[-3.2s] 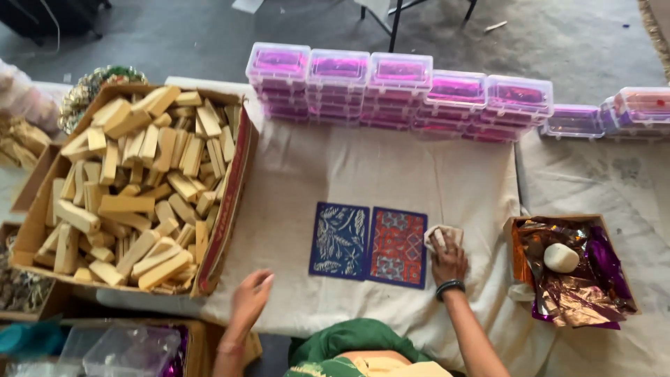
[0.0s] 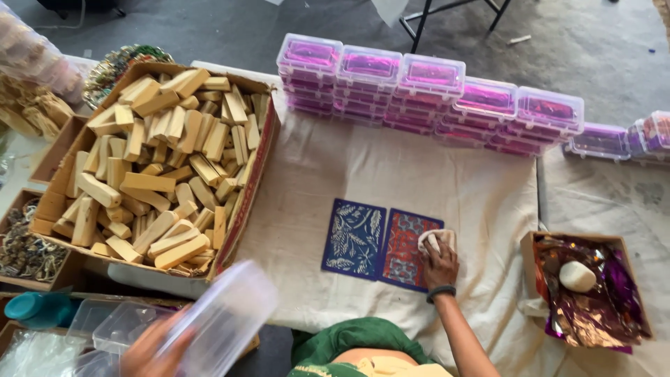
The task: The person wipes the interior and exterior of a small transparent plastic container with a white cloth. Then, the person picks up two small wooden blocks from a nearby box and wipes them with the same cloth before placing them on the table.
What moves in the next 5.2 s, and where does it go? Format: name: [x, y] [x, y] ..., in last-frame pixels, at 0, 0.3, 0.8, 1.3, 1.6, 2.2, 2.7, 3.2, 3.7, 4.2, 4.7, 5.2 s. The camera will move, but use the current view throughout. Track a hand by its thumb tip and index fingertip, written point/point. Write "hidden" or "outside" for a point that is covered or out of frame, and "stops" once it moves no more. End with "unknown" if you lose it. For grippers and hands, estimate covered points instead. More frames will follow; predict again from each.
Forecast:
small transparent plastic container with hinged lid: hidden [380, 243] [407, 224] [407, 222] [401, 225] [401, 222] [406, 222] [407, 221] [400, 223] [407, 222] [402, 224] [399, 224]
white cloth: [437, 242] [445, 249] [453, 227] [400, 211] [409, 208] [422, 220] [394, 209] [387, 210] [433, 215] [381, 209] [443, 221] [430, 205]
right hand: [424, 252]/[425, 240] [442, 249]/[446, 239] [450, 228]/[465, 217] [391, 226]/[386, 209] [401, 227]/[400, 208] [414, 231]/[413, 218] [386, 221]/[385, 212] [375, 221]/[375, 211] [425, 223]/[424, 212] [373, 221]/[371, 211] [433, 231]/[431, 220] [420, 215]/[417, 205]

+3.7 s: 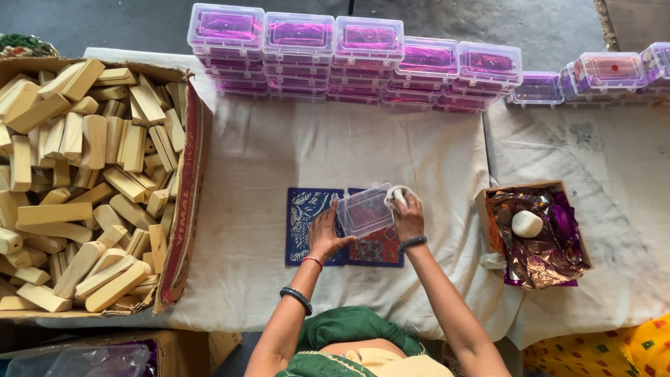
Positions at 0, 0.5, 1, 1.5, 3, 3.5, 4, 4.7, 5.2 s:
small transparent plastic container with hinged lid: [367, 212] [374, 208] [370, 212] [367, 212] [368, 208] [368, 210] [350, 200] stops
white cloth: [399, 198] [346, 200] [410, 203] [395, 189] [398, 197] [399, 209] [374, 213] [353, 179] [369, 198]
left hand: [357, 241]/[334, 198] [351, 235]/[332, 202] [358, 240]/[333, 199] [358, 241]/[334, 198] [356, 238]/[338, 197] [348, 223]/[333, 185] [356, 228]/[330, 194] stops
right hand: [392, 208]/[390, 197] [340, 215]/[337, 203] [401, 215]/[398, 204] [386, 200]/[382, 190] [394, 204]/[391, 194] [394, 205]/[402, 194] [374, 225]/[377, 211] [351, 189]/[347, 172] [365, 202]/[366, 188]

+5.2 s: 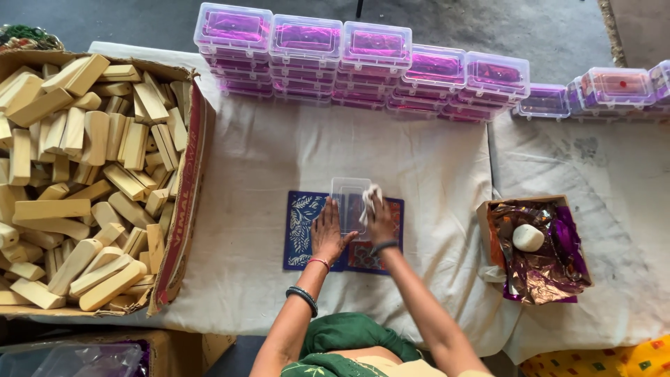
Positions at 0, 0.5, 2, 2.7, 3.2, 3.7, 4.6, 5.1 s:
small transparent plastic container with hinged lid: [351, 206] [360, 213] [375, 206] [375, 217] [381, 211] [375, 220] [370, 222] [374, 217]
white cloth: [371, 203] [379, 264] [357, 214] [394, 199] [420, 203] [393, 208] [417, 209] [396, 211]
left hand: [358, 233]/[333, 200] [358, 238]/[340, 198] [359, 220]/[355, 209] [382, 239]/[365, 197] [370, 228]/[364, 203] [361, 238]/[357, 218] [351, 241]/[347, 223] [368, 248]/[361, 200]
right hand: [367, 207]/[368, 193] [382, 265]/[384, 251] [351, 228]/[349, 213] [387, 202]/[392, 193] [423, 199]/[431, 188] [382, 218]/[380, 204] [420, 199]/[425, 189] [390, 200]/[393, 192]

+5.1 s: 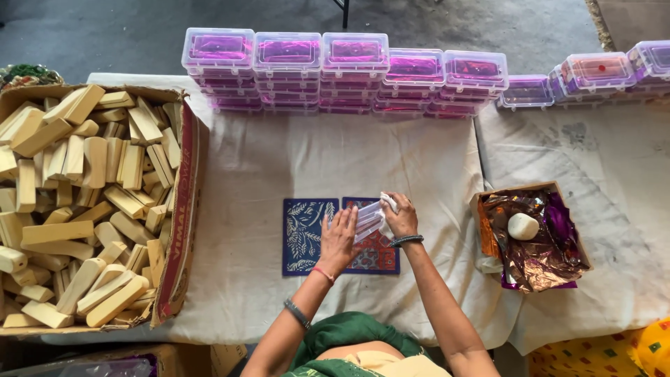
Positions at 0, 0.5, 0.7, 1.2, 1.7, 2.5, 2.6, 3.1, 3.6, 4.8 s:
small transparent plastic container with hinged lid: [367, 220] [365, 220] [357, 223] [356, 229] [352, 237] [354, 222] [348, 216] [352, 220] [346, 211] [357, 219]
white cloth: [388, 213] [389, 215] [396, 212] [401, 214] [364, 221] [379, 196] [371, 207] [382, 232] [387, 249] [380, 208]
left hand: [364, 250]/[352, 205] [357, 241]/[351, 207] [351, 237]/[341, 212] [351, 247]/[339, 224] [347, 251]/[340, 230] [338, 225]/[348, 223] [332, 223]/[343, 220] [345, 227]/[355, 222] [348, 226]/[342, 221] [339, 237]/[326, 214]
right hand: [381, 203]/[384, 195] [383, 198]/[387, 196] [398, 195]/[396, 189] [407, 202]/[408, 194] [360, 222]/[360, 213] [377, 201]/[374, 189] [372, 212]/[369, 201] [378, 237]/[385, 221] [389, 244]/[392, 233] [378, 223]/[377, 209]

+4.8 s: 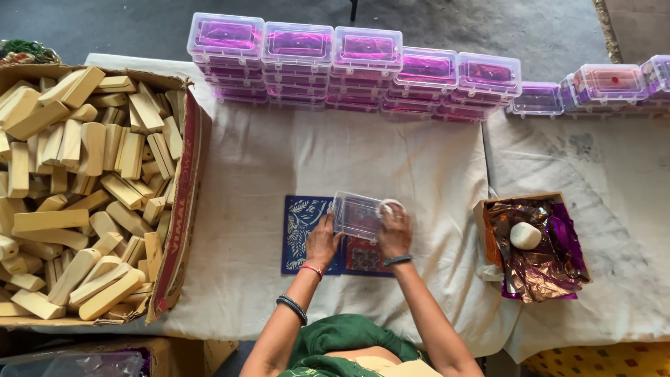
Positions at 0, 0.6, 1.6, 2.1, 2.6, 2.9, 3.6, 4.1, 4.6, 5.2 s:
small transparent plastic container with hinged lid: [361, 217] [363, 215] [370, 218] [374, 219] [371, 214] [373, 215] [371, 213] [370, 215] [371, 212] [358, 201]
white cloth: [388, 209] [415, 238] [415, 238] [421, 234] [377, 214] [351, 205] [375, 214] [340, 218] [338, 217] [335, 235]
left hand: [342, 234]/[330, 210] [343, 241]/[332, 211] [340, 232]/[333, 208] [348, 239]/[336, 208] [349, 240]/[339, 209] [349, 240]/[342, 210] [348, 239]/[339, 209] [345, 240]/[340, 208] [344, 240]/[331, 204] [342, 206]/[334, 183]
right hand: [382, 222]/[382, 207] [380, 243]/[382, 202] [399, 193]/[420, 181] [424, 254]/[416, 235] [380, 223]/[376, 212] [357, 220]/[350, 204] [379, 228]/[370, 217] [351, 219]/[344, 206] [345, 228]/[342, 208] [335, 243]/[332, 224]

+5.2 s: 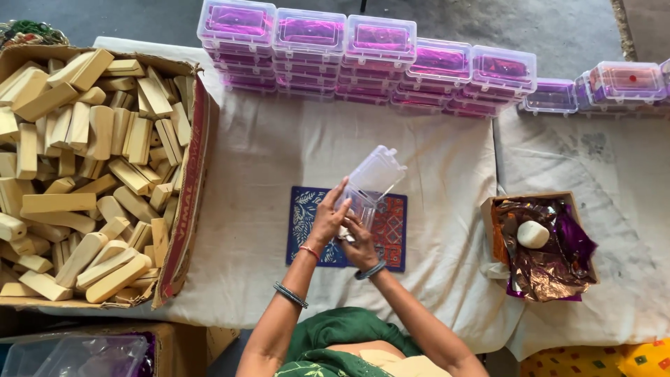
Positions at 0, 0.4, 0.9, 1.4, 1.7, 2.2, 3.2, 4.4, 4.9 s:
small transparent plastic container with hinged lid: [364, 196] [377, 198] [392, 202] [380, 198] [356, 209] [359, 219] [360, 217] [369, 233] [373, 233]
white cloth: [344, 229] [366, 222] [384, 213] [365, 222] [367, 206] [374, 208] [342, 221] [384, 196] [398, 202]
left hand: [348, 200]/[341, 178] [366, 202]/[364, 178] [381, 209]/[384, 184] [363, 201]/[356, 178] [338, 205]/[329, 189] [334, 218]/[332, 208] [333, 217]/[330, 205] [347, 213]/[350, 217] [347, 214]/[351, 218]
right hand: [340, 237]/[338, 219] [373, 235]/[362, 221] [376, 227]/[374, 211] [365, 233]/[361, 228] [369, 216]/[363, 206] [365, 219]/[377, 206] [353, 233]/[344, 214] [374, 214]/[373, 191] [391, 216]/[383, 204]

